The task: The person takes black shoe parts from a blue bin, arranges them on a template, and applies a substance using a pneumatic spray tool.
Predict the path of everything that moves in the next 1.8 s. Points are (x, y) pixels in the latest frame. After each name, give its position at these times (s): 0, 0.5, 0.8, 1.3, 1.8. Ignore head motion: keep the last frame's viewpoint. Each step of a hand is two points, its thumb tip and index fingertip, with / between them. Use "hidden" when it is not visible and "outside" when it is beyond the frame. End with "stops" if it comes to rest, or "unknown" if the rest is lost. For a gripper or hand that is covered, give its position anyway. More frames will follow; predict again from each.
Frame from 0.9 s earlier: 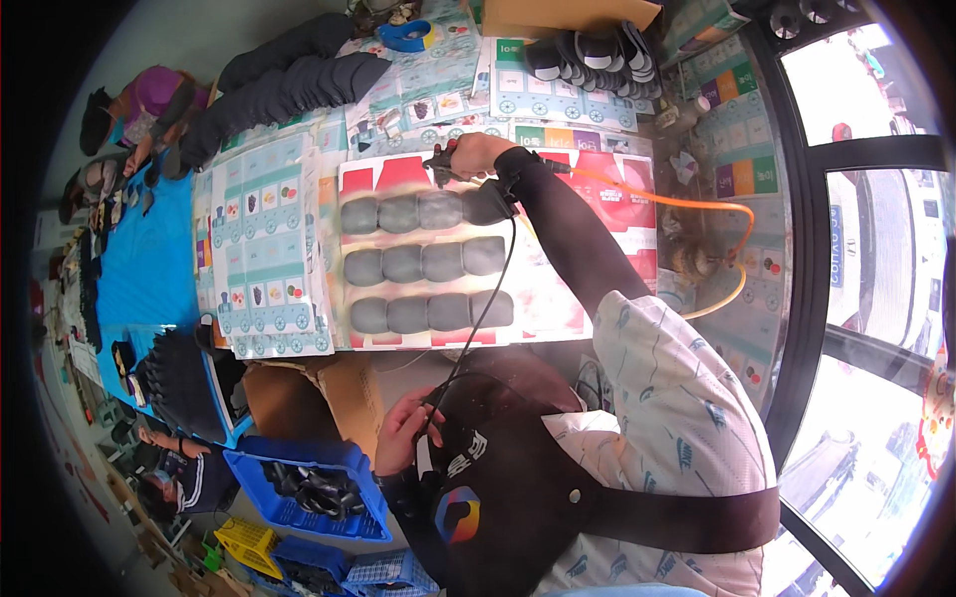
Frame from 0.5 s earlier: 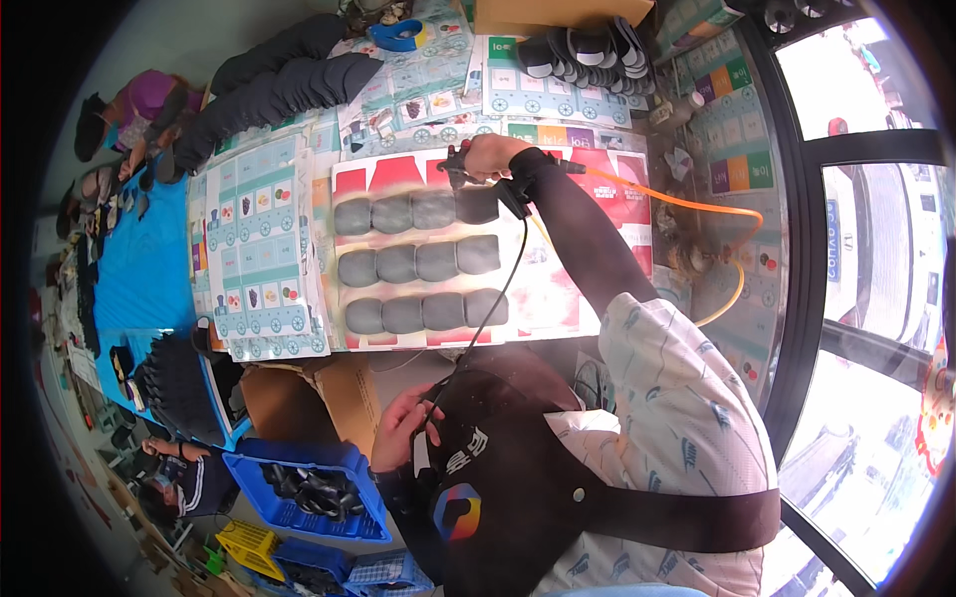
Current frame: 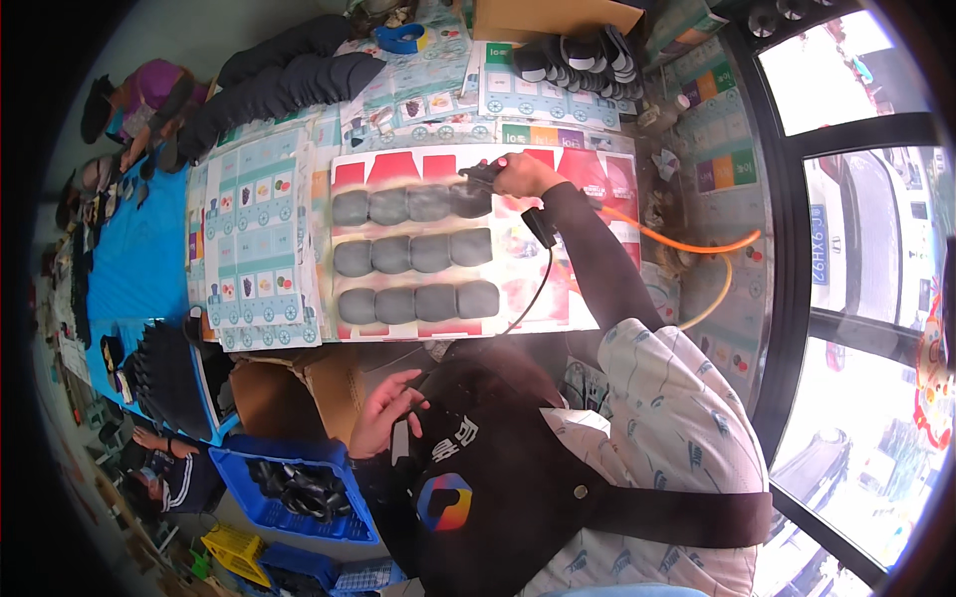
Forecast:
black pneumatic spray gun with orange hose: (484, 175) (508, 184) (496, 192) (497, 200) (508, 201)
right hand: (499, 181)/(503, 180) (517, 191)/(521, 187) (503, 198)/(504, 195) (502, 213)/(496, 196) (519, 207)/(514, 204)

